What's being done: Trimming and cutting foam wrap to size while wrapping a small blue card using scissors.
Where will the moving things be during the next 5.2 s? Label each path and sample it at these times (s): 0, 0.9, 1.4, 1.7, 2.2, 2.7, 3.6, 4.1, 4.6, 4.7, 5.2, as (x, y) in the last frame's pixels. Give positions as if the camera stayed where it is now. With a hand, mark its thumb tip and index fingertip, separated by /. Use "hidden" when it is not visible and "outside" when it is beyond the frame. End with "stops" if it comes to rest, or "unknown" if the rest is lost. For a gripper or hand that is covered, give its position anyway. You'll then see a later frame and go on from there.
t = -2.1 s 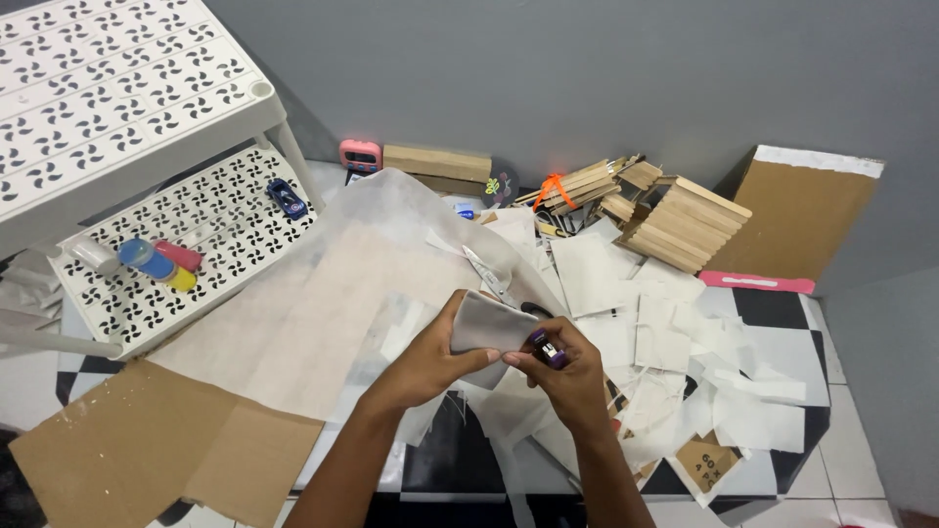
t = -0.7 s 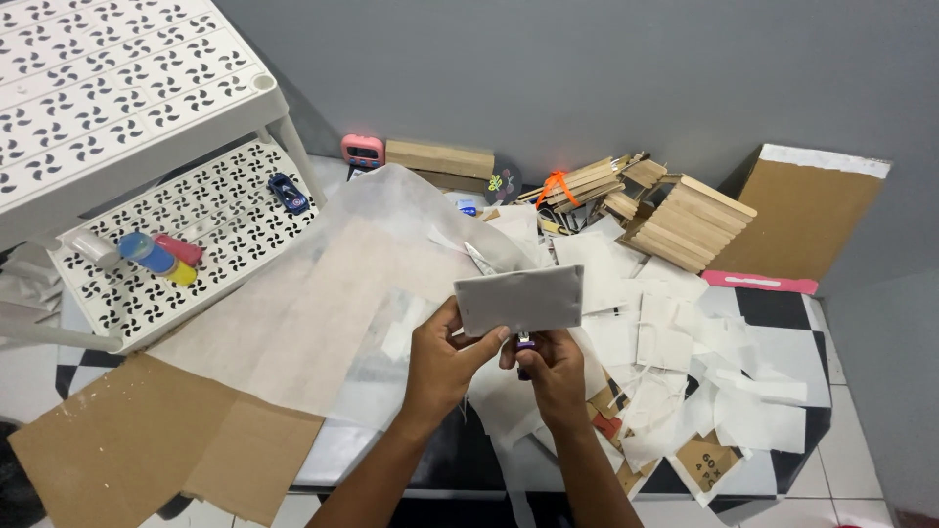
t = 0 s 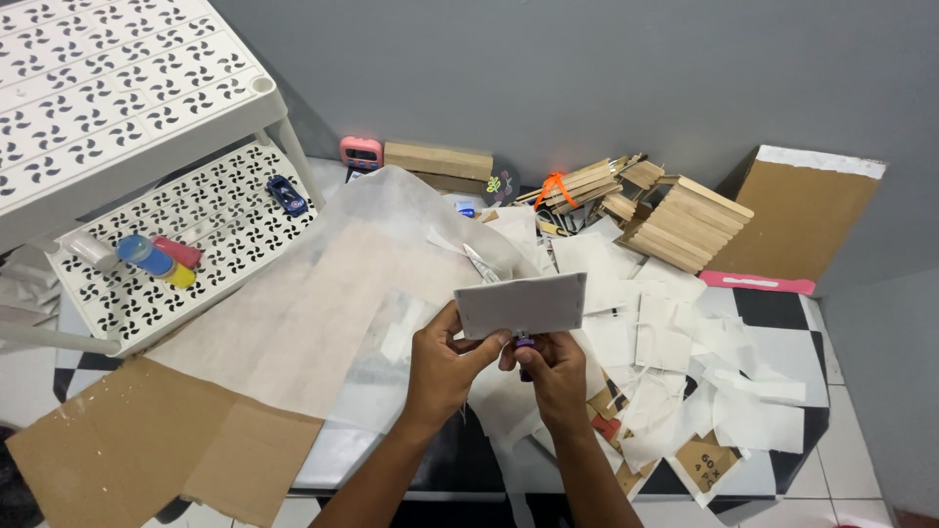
blue card wrapped in white foam: (521, 305) (525, 310) (523, 311) (524, 311) (522, 311) (522, 313) (487, 280) (437, 257) (438, 247) (439, 246) (454, 271)
purple stapler: (524, 353) (525, 354) (523, 355) (523, 355) (523, 356) (523, 357) (527, 334) (516, 351) (492, 355) stops
left hand: (511, 335)/(491, 306) (530, 364)/(517, 318) (529, 362)/(515, 321) (527, 360)/(514, 323) (529, 362)/(515, 328) (531, 359)/(515, 333) (482, 300)/(484, 299) (441, 281)/(421, 271) (429, 268)/(418, 261) (430, 268)/(418, 261) (429, 272)/(433, 276)
right hand: (517, 349)/(519, 328) (521, 337)/(523, 333) (520, 339)/(522, 333) (521, 342)/(522, 329) (519, 343)/(522, 324) (520, 345)/(521, 330) (515, 340)/(524, 323) (493, 353)/(511, 329) (475, 365)/(484, 331) stops

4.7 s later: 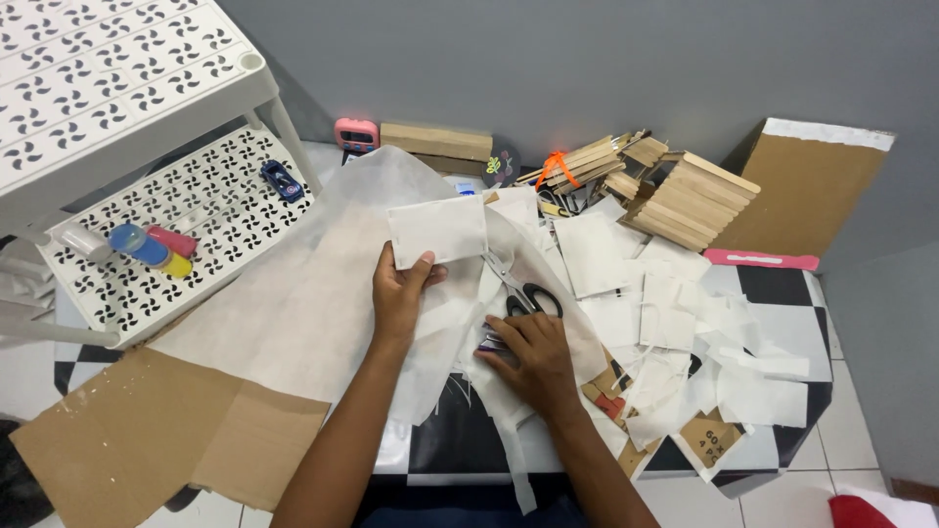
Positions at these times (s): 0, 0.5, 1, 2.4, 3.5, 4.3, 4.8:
blue card wrapped in white foam: (439, 230) (454, 255) (509, 297) (509, 308) (443, 245) (428, 240) (427, 244)
black-handled scissors: (514, 286) (514, 286) (514, 286) (514, 286) (513, 296) (558, 309) (555, 311)
left hand: (430, 253)/(418, 246) (429, 257)/(433, 261) (460, 294)/(492, 291) (488, 311)/(482, 308) (446, 270)/(427, 243) (430, 264)/(410, 237) (430, 265)/(407, 238)
right hand: (477, 351)/(486, 317) (476, 352)/(490, 316) (527, 328)/(533, 301) (533, 322)/(532, 301) (519, 325)/(536, 294) (571, 343)/(576, 315) (582, 432)/(583, 414)

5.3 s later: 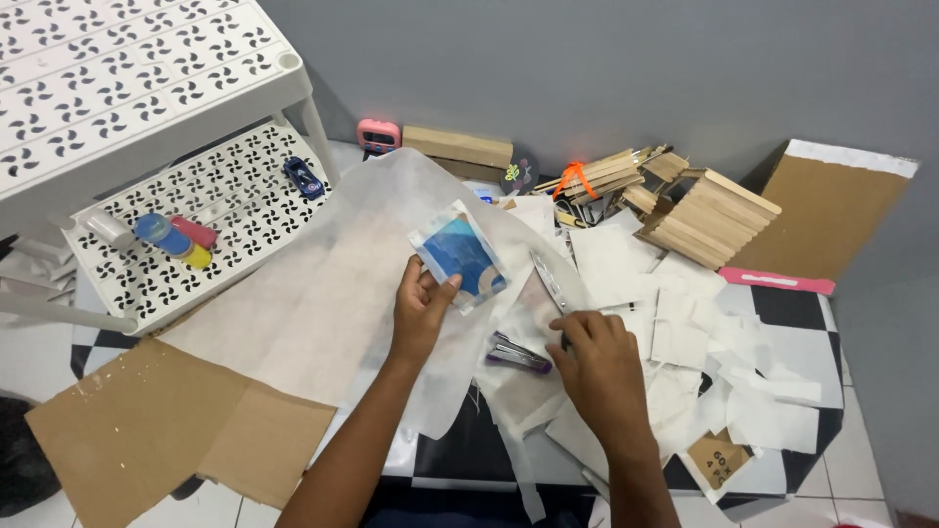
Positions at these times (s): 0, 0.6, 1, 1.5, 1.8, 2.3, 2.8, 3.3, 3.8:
blue card wrapped in white foam: (459, 257) (455, 264) (457, 263) (449, 271) (441, 279) (415, 284) (511, 323) (671, 314) (667, 315)
black-handled scissors: (562, 307) (579, 319) (574, 325) (576, 321) (577, 320) (617, 313) stops
large white foam wrap sheet: (352, 282) (352, 282) (352, 282) (352, 282) (352, 282) (352, 282) (352, 282) (359, 288) (362, 305)
left hand: (457, 277)/(446, 255) (454, 279)/(448, 261) (456, 278)/(451, 263) (446, 281)/(444, 263) (431, 286)/(435, 274) (402, 290)/(444, 266) (537, 319)/(550, 285) (461, 364)/(468, 340) (488, 388)/(484, 376)
right hand: (550, 348)/(552, 326) (590, 351)/(594, 317) (582, 360)/(588, 329) (579, 353)/(591, 326) (579, 354)/(589, 332) (619, 345)/(630, 318) (537, 359)/(541, 314) (693, 348)/(712, 319) (693, 344)/(709, 314)

